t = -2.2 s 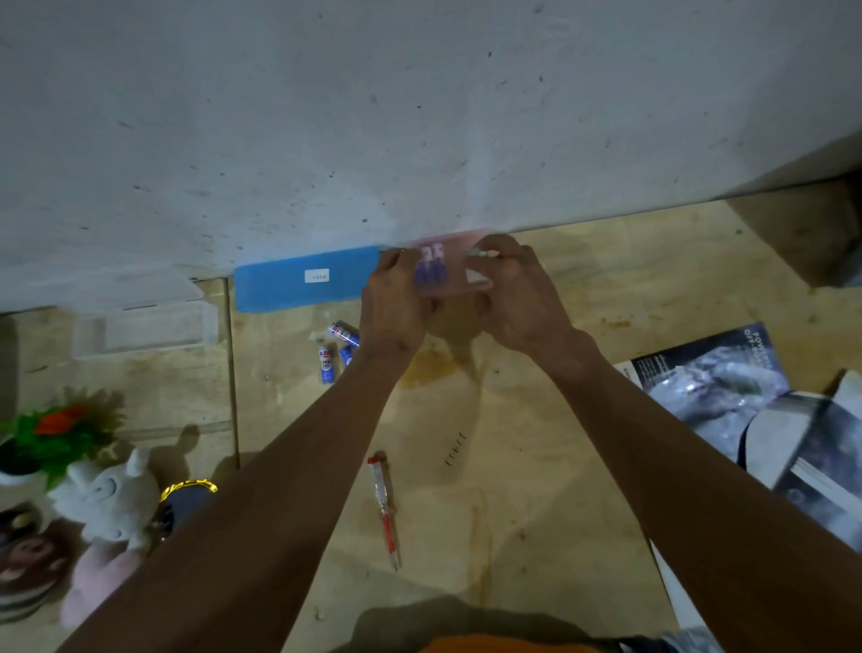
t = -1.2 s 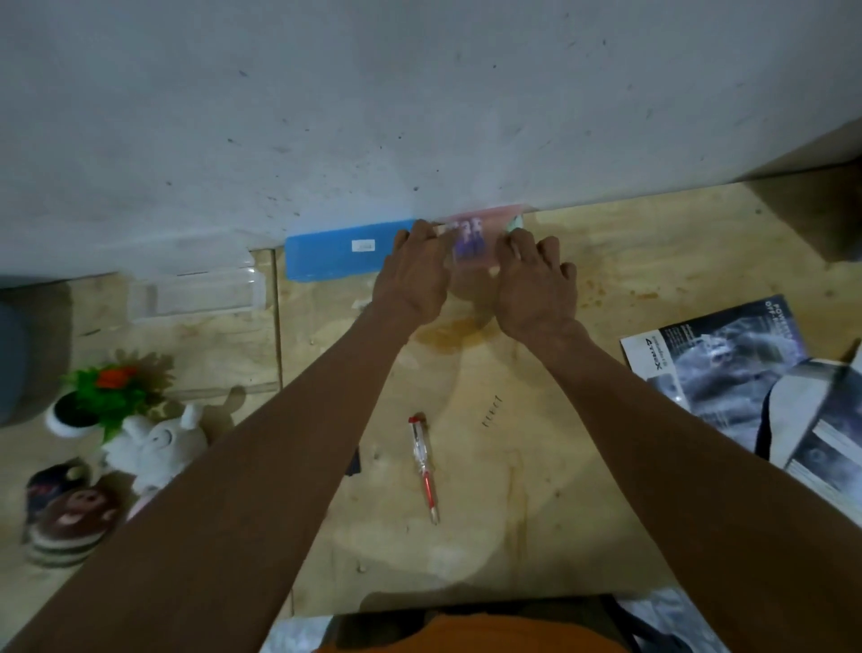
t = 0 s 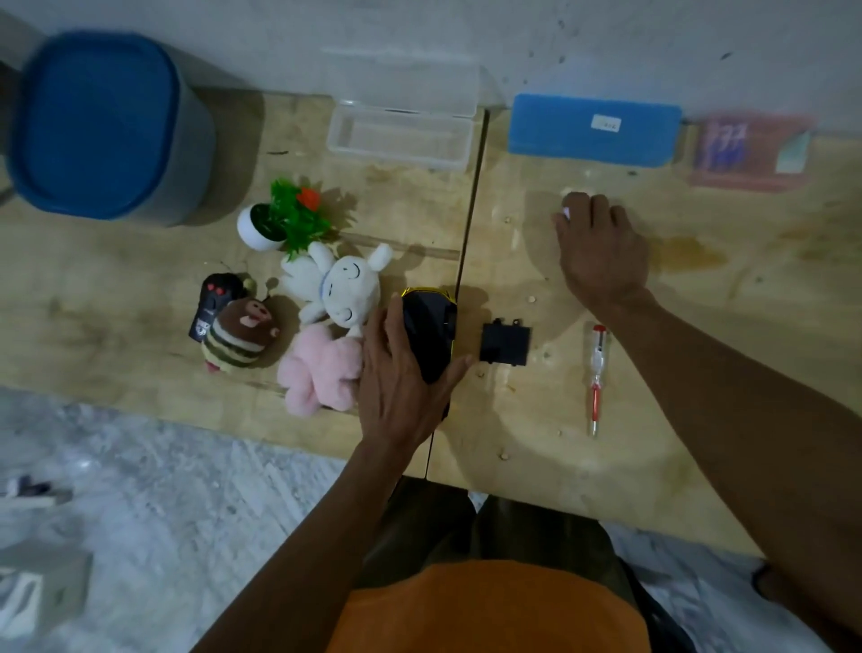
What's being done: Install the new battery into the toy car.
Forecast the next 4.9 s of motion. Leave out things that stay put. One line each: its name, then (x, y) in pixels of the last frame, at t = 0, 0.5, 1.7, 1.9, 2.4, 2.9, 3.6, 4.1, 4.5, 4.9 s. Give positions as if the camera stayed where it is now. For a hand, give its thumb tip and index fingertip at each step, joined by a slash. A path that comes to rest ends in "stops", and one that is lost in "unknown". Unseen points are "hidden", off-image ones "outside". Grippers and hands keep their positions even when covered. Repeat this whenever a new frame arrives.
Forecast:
blue and white AA battery: hidden (569, 245) (506, 304) (500, 318) (483, 320) (472, 323) (445, 331) (409, 334) (405, 326) (383, 326)
blue and white AA battery: hidden (575, 277) (501, 347) (492, 356) (490, 389) (484, 394) (475, 378) (470, 356) (492, 350) (479, 351)
blue and white AA battery: hidden (573, 294) (510, 380) (501, 390) (490, 411) (476, 409) hidden hidden hidden hidden
gold toy car with black underside: (427, 343) (419, 350) (374, 398) (379, 406) (379, 402) (379, 412) (376, 401) (360, 384) (365, 370) (363, 370)
left hand: (469, 353)/(391, 294) (463, 350)/(390, 288) (431, 401)/(380, 272) (427, 439)/(383, 287) (423, 437)/(384, 287) (425, 446)/(387, 299) (426, 441)/(384, 288) (412, 426)/(372, 261) (416, 415)/(378, 243) (407, 414)/(369, 240)
right hand: (566, 209)/(582, 210) (580, 222)/(546, 229) (487, 276)/(459, 266) (480, 293)/(457, 281) (479, 285)/(438, 298) (463, 285)/(433, 299) (460, 289)/(435, 312) (397, 340)/(411, 324) (411, 324)/(439, 318) (389, 324)/(420, 326)

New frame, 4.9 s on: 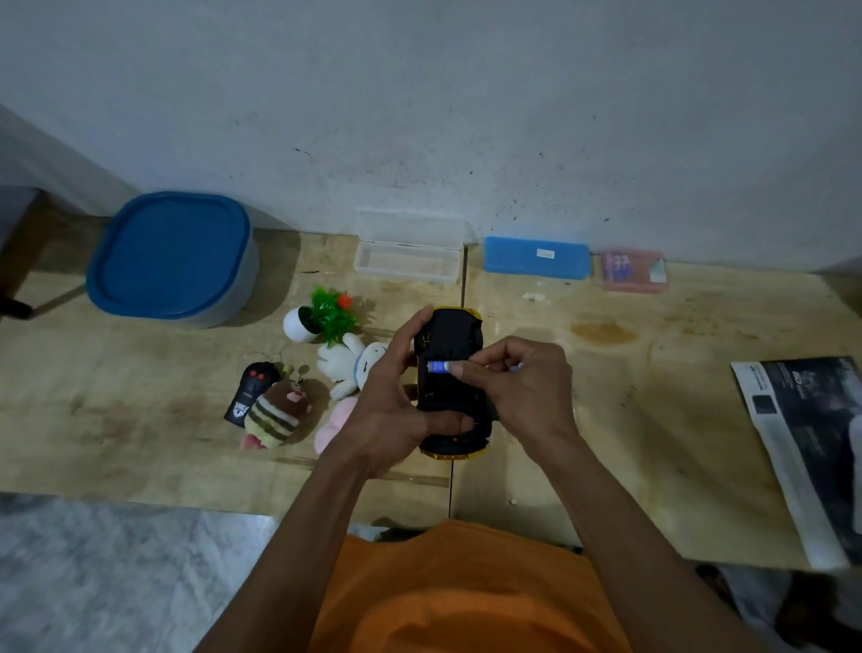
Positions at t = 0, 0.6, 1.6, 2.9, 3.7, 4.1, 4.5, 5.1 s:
blue and white AA battery: (446, 366) (436, 380) (432, 370) (428, 368) (428, 376) (428, 370) stops
blue and white AA battery: (512, 376) (498, 381) (456, 368) (429, 381) (430, 389) (426, 382) (426, 376) (430, 381)
blue and white AA battery: hidden (519, 396) (499, 371) (488, 376) (494, 391) (444, 383) (429, 388) (429, 395)
gold toy car with black underside: (453, 382) (438, 396) (437, 384) (432, 384) (432, 392) (433, 384) stops
left hand: (466, 428)/(436, 312) (456, 438)/(424, 330) (454, 426)/(420, 320) (446, 426)/(416, 320) (446, 432)/(415, 328) (447, 429)/(413, 323) (446, 424)/(408, 320) (439, 431)/(418, 319)
right hand: (451, 364)/(471, 365) (490, 382)/(476, 354) (449, 366)/(469, 346) (473, 363)/(455, 335) (476, 350)/(476, 352) (447, 365)/(462, 367) (443, 371)/(450, 377) (435, 384)/(441, 361)

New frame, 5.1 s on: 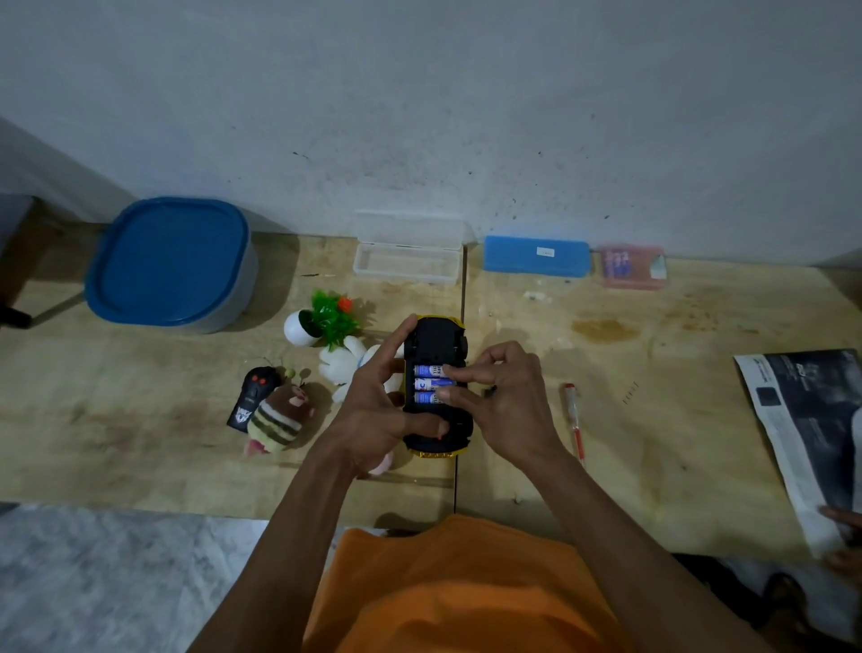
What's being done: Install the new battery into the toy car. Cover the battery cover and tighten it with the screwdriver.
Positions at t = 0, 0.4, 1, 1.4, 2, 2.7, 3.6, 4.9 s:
blue and white AA battery: (432, 370) (453, 383) (456, 401) (469, 388) (451, 374) hidden hidden hidden
blue and white AA battery: (434, 384) (454, 395) (457, 413) (469, 400) (454, 386) hidden hidden hidden
blue and white AA battery: (432, 397) (455, 406) (457, 423) (470, 411) (453, 399) hidden hidden hidden
gold toy car with black underside: (436, 385) (456, 398) (457, 416) (470, 404) (455, 389) (454, 390) (461, 392) (485, 387)
black battery cover: hidden hidden (501, 404) (504, 403) (491, 360) (453, 385) (459, 389) (485, 383)
red and clear screwdriver: (574, 421) (574, 421) (574, 421) (574, 421) (574, 421) (574, 421) (574, 421) (568, 367)
left hand: (443, 433)/(420, 321) (465, 444)/(441, 341) (464, 456)/(441, 361) (478, 444)/(457, 349) (460, 435)/(440, 327) (462, 439)/(437, 321) (462, 421)/(449, 327) (492, 388)/(483, 322)
right hand: (438, 387)/(444, 363) (477, 385)/(473, 368) (500, 407)/(512, 386) (504, 409)/(514, 387) (508, 337)/(508, 337) (464, 361)/(467, 354) (475, 379)/(473, 360) (567, 352)/(571, 331)

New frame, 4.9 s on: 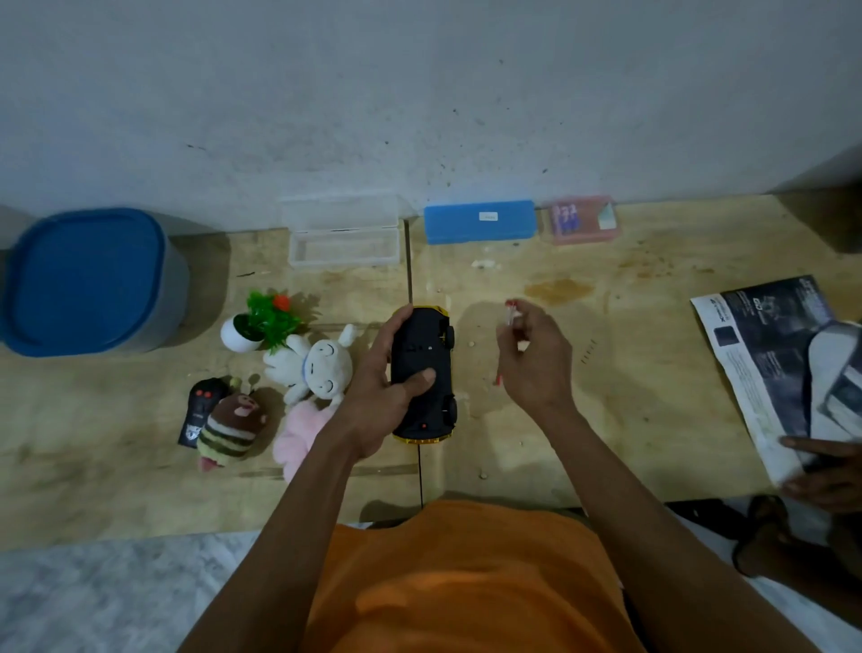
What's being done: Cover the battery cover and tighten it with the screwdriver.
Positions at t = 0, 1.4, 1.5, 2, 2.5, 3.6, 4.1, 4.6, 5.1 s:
gold toy car with black underside: (423, 374) (400, 374) (401, 374) (401, 376) (399, 379) (398, 383) (396, 388) (396, 406) (406, 394)
black battery cover: (423, 370) (398, 371) (398, 371) (398, 373) (396, 376) (396, 379) (393, 385) (391, 404) (406, 391)
red and clear screwdriver: (506, 342) (427, 306) (428, 306) (408, 318) (403, 315) (397, 319) (393, 328) (391, 349) (460, 341)
left hand: (430, 374)/(413, 307) (403, 372)/(388, 307) (403, 372)/(388, 307) (404, 373)/(388, 309) (403, 378)/(384, 314) (403, 383)/(384, 319) (400, 389)/(381, 326) (397, 411)/(379, 346) (411, 393)/(371, 330)
right hand: (508, 324)/(511, 302) (430, 303)/(450, 252) (431, 304)/(452, 252) (403, 313)/(419, 255) (420, 295)/(423, 252) (407, 303)/(420, 260) (402, 306)/(421, 277) (401, 331)/(419, 293) (463, 327)/(496, 303)

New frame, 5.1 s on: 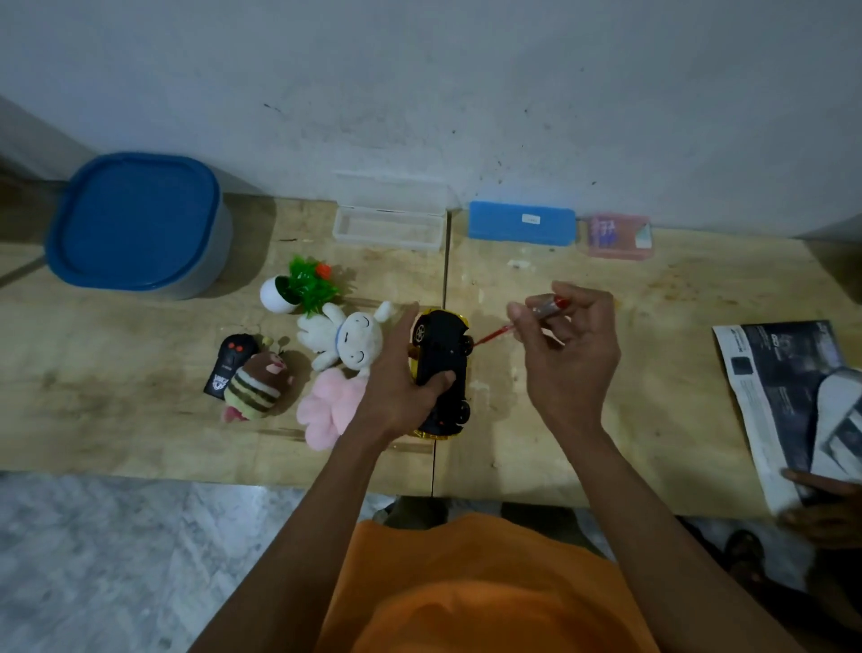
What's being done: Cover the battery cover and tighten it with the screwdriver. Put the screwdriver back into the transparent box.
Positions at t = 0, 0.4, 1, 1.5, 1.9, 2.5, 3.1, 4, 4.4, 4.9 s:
gold toy car with black underside: (439, 373) (465, 365) (493, 367) (490, 367) (501, 370) (489, 380) stops
red and clear screwdriver: (523, 319) (649, 347) (700, 353) (670, 353) (650, 340) (464, 246) (383, 223) (384, 216) hidden hidden
left hand: (447, 371)/(416, 306) (483, 358)/(465, 309) (520, 359)/(497, 320) (533, 367)/(511, 337) (545, 362)/(503, 332) (388, 260)/(368, 238) (365, 235)/(339, 218) (362, 232)/(319, 180) (363, 227)/(348, 207) (360, 214)/(350, 198)
right hand: (518, 310)/(554, 292) (633, 334)/(665, 318) (672, 341)/(700, 321) (640, 341)/(666, 318) (630, 333)/(627, 320) (457, 254)/(458, 253) (393, 233)/(391, 231) (403, 200)/(408, 177) (407, 236)/(409, 222) (404, 231)/(407, 221)

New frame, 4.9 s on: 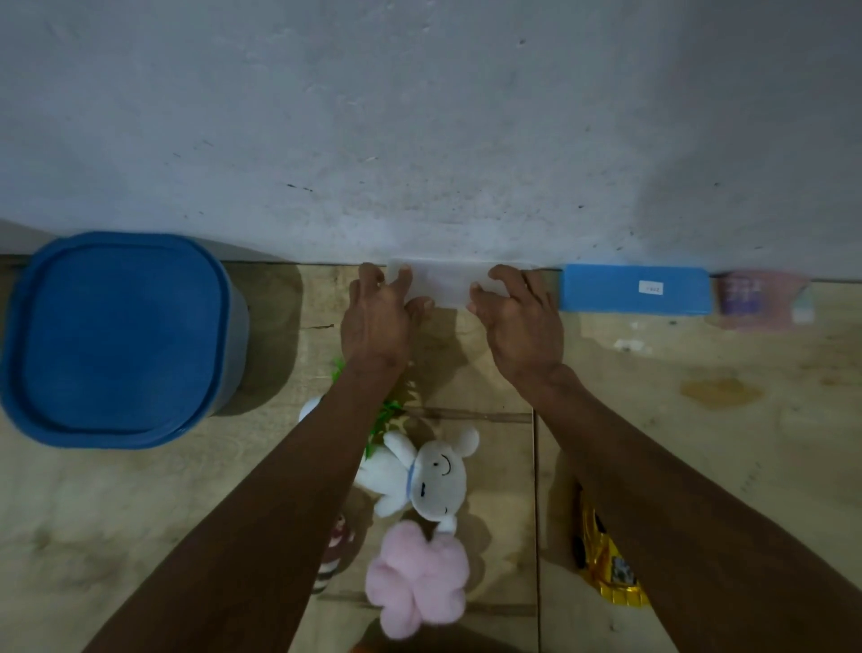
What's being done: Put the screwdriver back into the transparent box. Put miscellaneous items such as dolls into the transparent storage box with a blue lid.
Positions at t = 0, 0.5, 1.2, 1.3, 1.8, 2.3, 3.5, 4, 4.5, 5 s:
blue storage box lid: (116, 339) (116, 339) (116, 339) (116, 339) (117, 342) (107, 343) outside (62, 593) (80, 571) (36, 626)
left hand: (421, 294)/(403, 266) (389, 398)/(373, 355) (72, 463)/(33, 431) (31, 413)/outside (65, 345)/(25, 313) (68, 356)/(16, 313) outside (59, 607)/outside (92, 574)/(18, 523) (190, 585)/(152, 517)
right hand: (480, 313)/(483, 296) (478, 403)/(470, 367) (212, 416)/(231, 373) (180, 382)/(203, 340) (175, 344)/(233, 308) (175, 350)/(223, 322) (90, 633)/(164, 556) (147, 590)/(204, 532) (161, 577)/(221, 518) (382, 546)/(442, 517)

